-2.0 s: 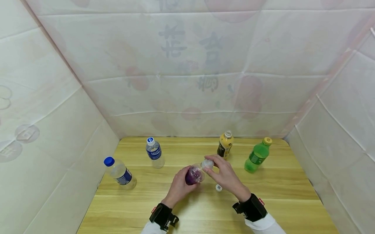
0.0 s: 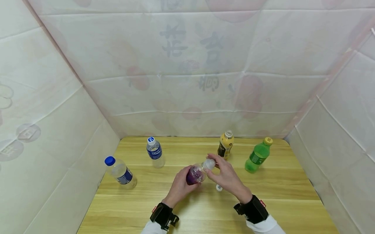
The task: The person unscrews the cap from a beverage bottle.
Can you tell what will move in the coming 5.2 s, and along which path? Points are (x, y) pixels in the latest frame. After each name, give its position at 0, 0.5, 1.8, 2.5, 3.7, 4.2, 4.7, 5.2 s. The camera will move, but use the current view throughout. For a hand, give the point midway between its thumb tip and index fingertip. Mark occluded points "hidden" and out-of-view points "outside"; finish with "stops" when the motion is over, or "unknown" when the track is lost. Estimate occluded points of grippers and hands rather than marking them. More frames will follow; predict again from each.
purple juice bottle: (195, 175) (195, 174) (191, 173) (189, 171) (190, 169) (188, 159) (190, 150) (191, 149)
translucent white bottle cap: (209, 164) (210, 164) (222, 171) (228, 182) (229, 186) stops
left hand: (194, 177) (193, 177) (189, 175) (188, 172) (189, 170) (189, 159) (190, 148) (189, 147)
right hand: (204, 165) (204, 165) (217, 174) (225, 186) (225, 191) (226, 182) (227, 176) (227, 176)

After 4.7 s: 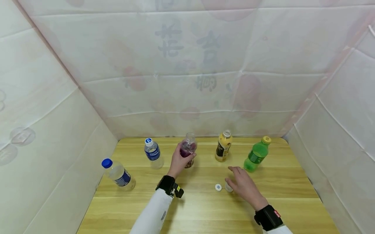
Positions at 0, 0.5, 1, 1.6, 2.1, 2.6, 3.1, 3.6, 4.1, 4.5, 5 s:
blue-labeled Pocari Sweat bottle: (153, 153) (153, 153) (153, 153) (153, 153) (153, 153) (153, 153) (153, 153) (153, 153) (156, 155) (166, 159) (184, 167)
white and blue bottle cap: (148, 142) (148, 142) (148, 142) (148, 142) (148, 142) (148, 142) (148, 142) (149, 141) (154, 143) (172, 148) (195, 158)
left hand: (188, 148) (188, 148) (189, 147) (184, 150) (174, 159) (153, 163) (145, 156) (149, 151) (153, 153) (165, 159) (182, 167)
right hand: (226, 175) (225, 176) (224, 176) (222, 176) (220, 175) (219, 175) (219, 175) (219, 175) (216, 171) (214, 168) (207, 165)

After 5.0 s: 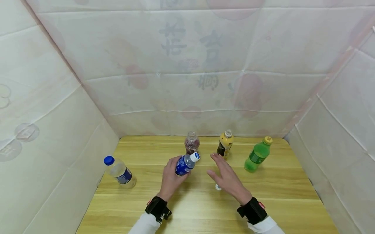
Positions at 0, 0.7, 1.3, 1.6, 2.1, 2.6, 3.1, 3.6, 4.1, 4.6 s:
blue-labeled Pocari Sweat bottle: (185, 166) (193, 169) (195, 171) stops
white and blue bottle cap: (196, 157) (206, 161) (209, 162) (210, 162) (210, 162) (210, 162) (211, 163) (210, 163) stops
left hand: (183, 166) (191, 171) (194, 172) (195, 172) (196, 172) (196, 173) (197, 174) (196, 174) stops

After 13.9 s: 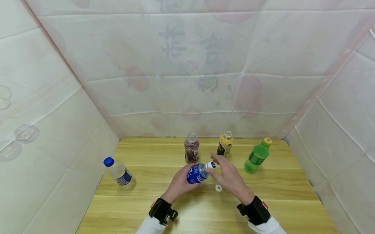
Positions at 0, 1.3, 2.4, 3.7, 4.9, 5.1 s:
blue-labeled Pocari Sweat bottle: (197, 174) (197, 174) (196, 174) (186, 173) (184, 172) (183, 171)
white and blue bottle cap: (212, 166) (211, 166) (211, 165) (210, 183) (207, 188) (207, 188)
left hand: (196, 176) (197, 176) (196, 176) (187, 174) (185, 174) (183, 173)
right hand: (206, 163) (206, 162) (205, 165) (206, 187) (203, 192) (203, 192)

